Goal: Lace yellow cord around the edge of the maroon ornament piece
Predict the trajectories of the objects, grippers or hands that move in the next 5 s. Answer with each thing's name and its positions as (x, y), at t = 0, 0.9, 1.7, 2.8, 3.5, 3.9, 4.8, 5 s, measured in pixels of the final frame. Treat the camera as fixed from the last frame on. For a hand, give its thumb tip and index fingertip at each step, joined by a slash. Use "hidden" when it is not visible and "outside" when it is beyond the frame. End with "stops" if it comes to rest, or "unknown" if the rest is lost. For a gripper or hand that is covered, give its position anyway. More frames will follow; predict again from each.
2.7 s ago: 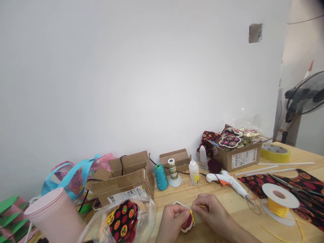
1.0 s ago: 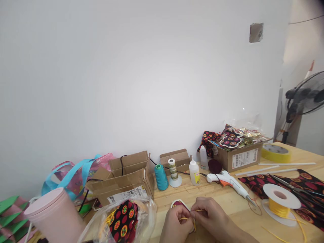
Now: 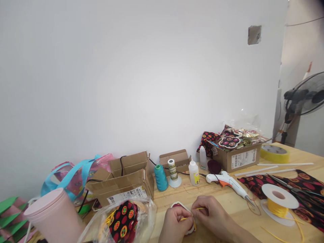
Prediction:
right hand: (196, 210)/(192, 214) (197, 213)/(193, 217) (197, 212)/(193, 217) (191, 213)/(189, 216) (196, 214)/(192, 217) stops

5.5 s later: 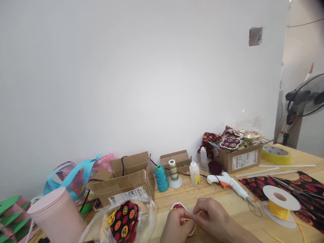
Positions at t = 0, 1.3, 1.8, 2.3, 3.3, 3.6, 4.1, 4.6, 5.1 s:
maroon ornament with white scalloped edge: (183, 218) (184, 221) (184, 220) (184, 219) (186, 213) (184, 211) (182, 217) stops
length of yellow cord: (193, 219) (193, 220) (194, 218) (192, 216) (191, 210) (193, 216) (191, 217) (193, 215) (194, 214)
left hand: (194, 220)/(194, 220) (193, 214)/(191, 219) (194, 215)/(192, 218) (191, 212)/(191, 218) (189, 207)/(190, 207) (194, 216)/(193, 216) (192, 216)/(190, 219) (193, 210)/(193, 219) (194, 210)/(194, 220)
right hand: (196, 213)/(195, 218) (196, 213)/(195, 219) (196, 210)/(195, 216) (194, 209)/(191, 217) (194, 206)/(196, 217) (195, 208)/(195, 217) (196, 210)/(195, 216) (196, 212)/(193, 216) (198, 216)/(194, 219)

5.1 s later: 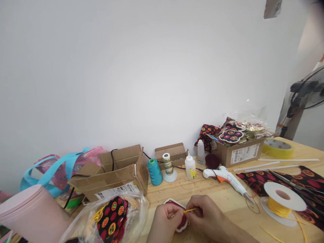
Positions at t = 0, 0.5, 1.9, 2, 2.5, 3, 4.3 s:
right hand: (191, 214)/(186, 216) (190, 207)/(186, 214) (188, 203)/(187, 212) (188, 203)/(186, 213) (188, 204)/(187, 213) (189, 203)/(187, 212) (192, 200)/(190, 207)

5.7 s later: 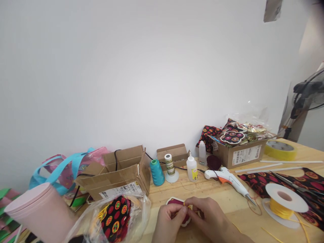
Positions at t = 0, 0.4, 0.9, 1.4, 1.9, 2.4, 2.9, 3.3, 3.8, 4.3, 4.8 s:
maroon ornament with white scalloped edge: (179, 211) (178, 210) (179, 212) (177, 212) (177, 212) (178, 212) (181, 216) stops
left hand: (189, 206)/(193, 219) (188, 205)/(190, 211) (187, 206)/(188, 209) (186, 207)/(187, 209) (186, 207)/(187, 209) (187, 208)/(186, 208) (188, 211)/(185, 201) stops
right hand: (189, 208)/(184, 209) (191, 207)/(188, 210) (190, 209)/(187, 212) (191, 209)/(187, 212) (191, 207)/(189, 213) (189, 207)/(189, 214) (193, 209)/(189, 210) (194, 212)/(190, 213) stops

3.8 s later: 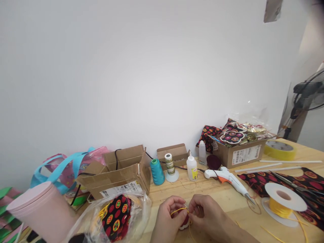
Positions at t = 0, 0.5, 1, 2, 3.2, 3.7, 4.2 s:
maroon ornament with white scalloped edge: (180, 215) (181, 216) (181, 215) (178, 213) (176, 207) stops
left hand: (190, 210)/(186, 204) (189, 208)/(186, 204) (189, 209)/(185, 202) (184, 208)/(184, 204) (184, 205)/(186, 210) (190, 207)/(189, 211) (190, 206)/(187, 210)
right hand: (192, 213)/(190, 215) (193, 213)/(190, 213) (193, 213)/(190, 214) (206, 201)/(213, 211) (189, 199)/(190, 206) stops

